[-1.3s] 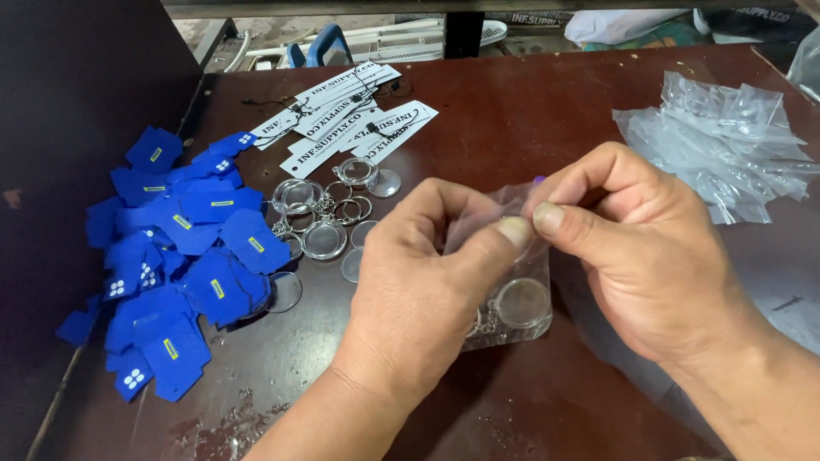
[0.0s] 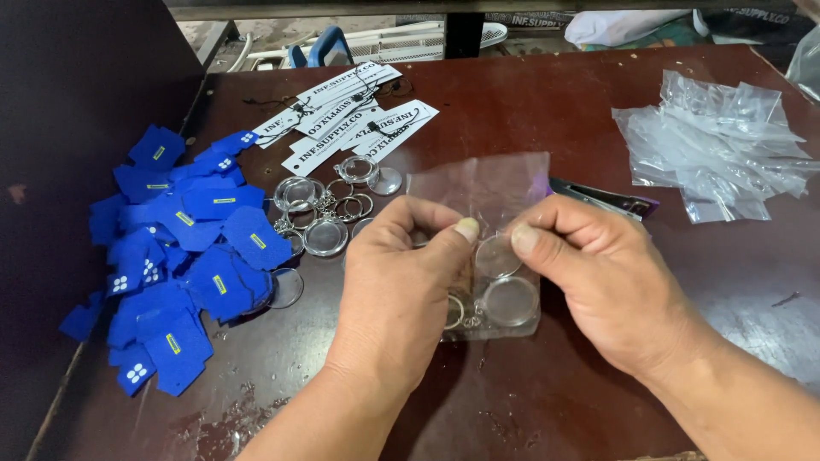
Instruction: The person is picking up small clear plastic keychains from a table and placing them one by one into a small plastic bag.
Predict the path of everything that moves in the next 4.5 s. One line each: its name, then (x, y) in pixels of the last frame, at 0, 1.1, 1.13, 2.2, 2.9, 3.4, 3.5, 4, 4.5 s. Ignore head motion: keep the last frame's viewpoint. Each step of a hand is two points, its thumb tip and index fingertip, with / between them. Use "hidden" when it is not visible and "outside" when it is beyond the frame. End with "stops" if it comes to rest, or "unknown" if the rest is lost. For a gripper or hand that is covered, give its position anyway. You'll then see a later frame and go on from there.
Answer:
small clear plastic bag containing keychains: (487, 251) (497, 283) (495, 287) (501, 279) (509, 261) (511, 257) (502, 256) (501, 270) (499, 289)
left hand: (471, 222)/(457, 234) (492, 242)/(490, 275) (496, 249)/(493, 275) (480, 236)/(487, 265) (479, 231)/(482, 252) (484, 237)/(484, 259) (468, 229)/(471, 250) (479, 235)/(485, 252) (494, 243)/(488, 262)
right hand: (511, 235)/(505, 251) (530, 251)/(521, 254) (526, 253)/(520, 254) (517, 254)/(524, 265) (539, 234)/(525, 229) (544, 228)/(534, 220) (528, 243)/(526, 248) (537, 241)/(524, 243) (529, 251)/(517, 260)

